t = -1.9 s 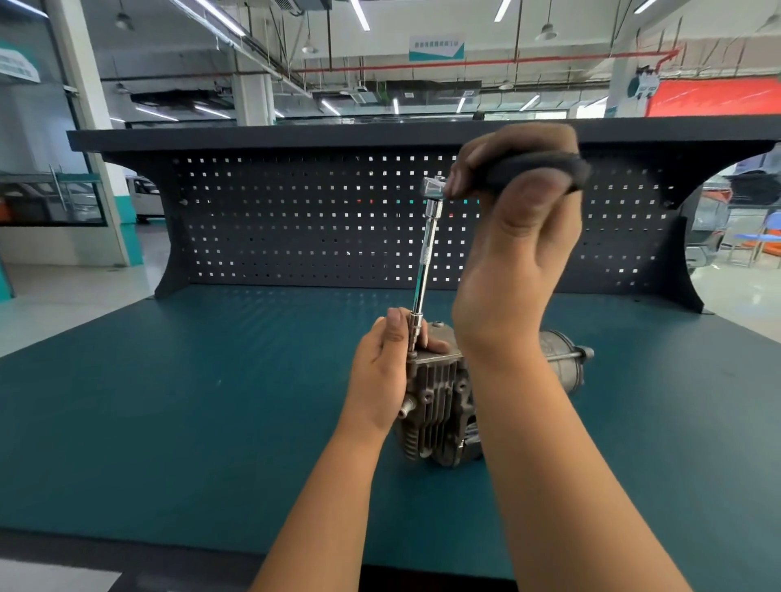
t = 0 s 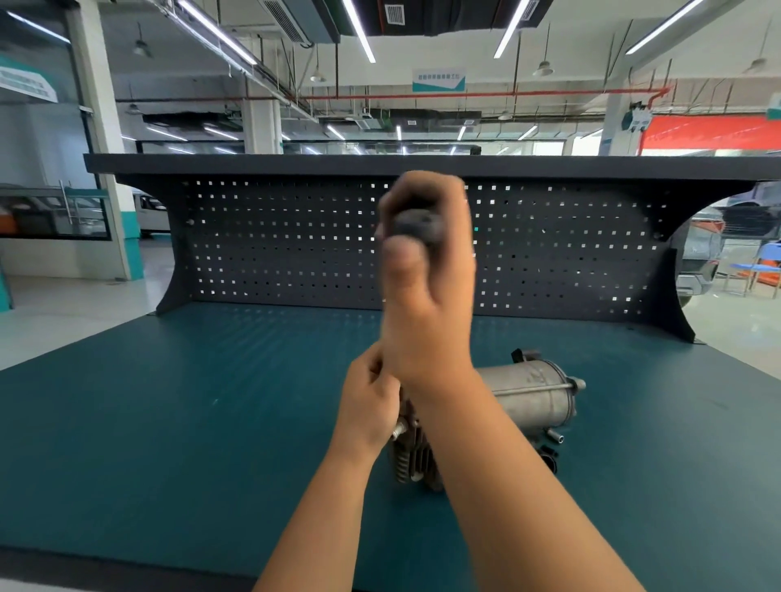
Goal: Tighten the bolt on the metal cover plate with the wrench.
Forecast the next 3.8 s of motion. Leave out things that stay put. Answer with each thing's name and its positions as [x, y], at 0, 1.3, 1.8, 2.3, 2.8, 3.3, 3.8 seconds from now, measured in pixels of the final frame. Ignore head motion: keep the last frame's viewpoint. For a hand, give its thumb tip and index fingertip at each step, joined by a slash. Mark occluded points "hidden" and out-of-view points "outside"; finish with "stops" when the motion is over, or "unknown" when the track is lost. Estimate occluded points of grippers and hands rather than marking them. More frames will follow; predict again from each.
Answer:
ratchet wrench with extension and black handle: [412, 226] [421, 216] [452, 228] [452, 220] [429, 219] [412, 221] [422, 237]
metal air compressor with cover plate: [478, 413] [478, 412] [463, 419] [476, 414] [471, 412] [472, 416] [478, 415]
left hand: [398, 357]/[411, 374] [404, 348]/[425, 363] [401, 335]/[410, 369] [403, 344]/[419, 379] [397, 327]/[411, 369] [403, 333]/[424, 366] [397, 348]/[408, 372]
right hand: [396, 219]/[374, 208] [417, 206]/[391, 210] [615, 225]/[534, 216] [457, 204]/[428, 205] [560, 177]/[469, 190] [518, 180]/[440, 193] [416, 211]/[391, 210]

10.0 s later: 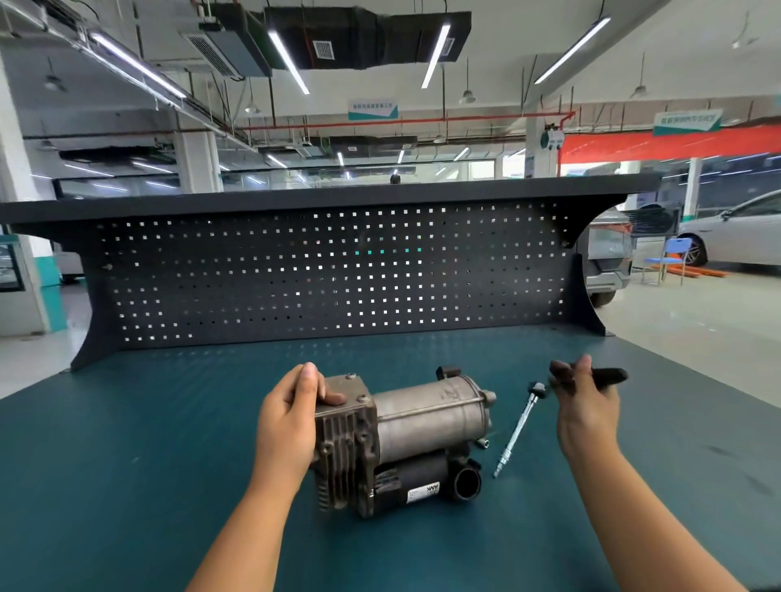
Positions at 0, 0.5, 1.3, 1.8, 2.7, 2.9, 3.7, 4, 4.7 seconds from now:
ratchet wrench with extension and black handle: [547, 387] [566, 433] [575, 467] stops
metal air compressor with cover plate: [395, 439] [399, 439] [394, 447] [406, 450] [400, 464] [397, 474] [388, 481] [384, 473] [392, 426]
left hand: [307, 362]/[318, 400] [315, 361]/[332, 395] [363, 411]/[343, 380] [379, 467]/[351, 388] [354, 533]/[313, 414] [351, 548]/[301, 419] [327, 511]/[310, 451] [327, 512]/[312, 459] [345, 453]/[329, 420]
right hand: [581, 358]/[574, 365] [582, 430]/[584, 438] [479, 425]/[497, 394] [470, 408]/[474, 402] [468, 420]/[469, 402] [468, 431]/[475, 397] [451, 476]/[468, 409] [444, 491]/[459, 413] [435, 429]/[454, 385]

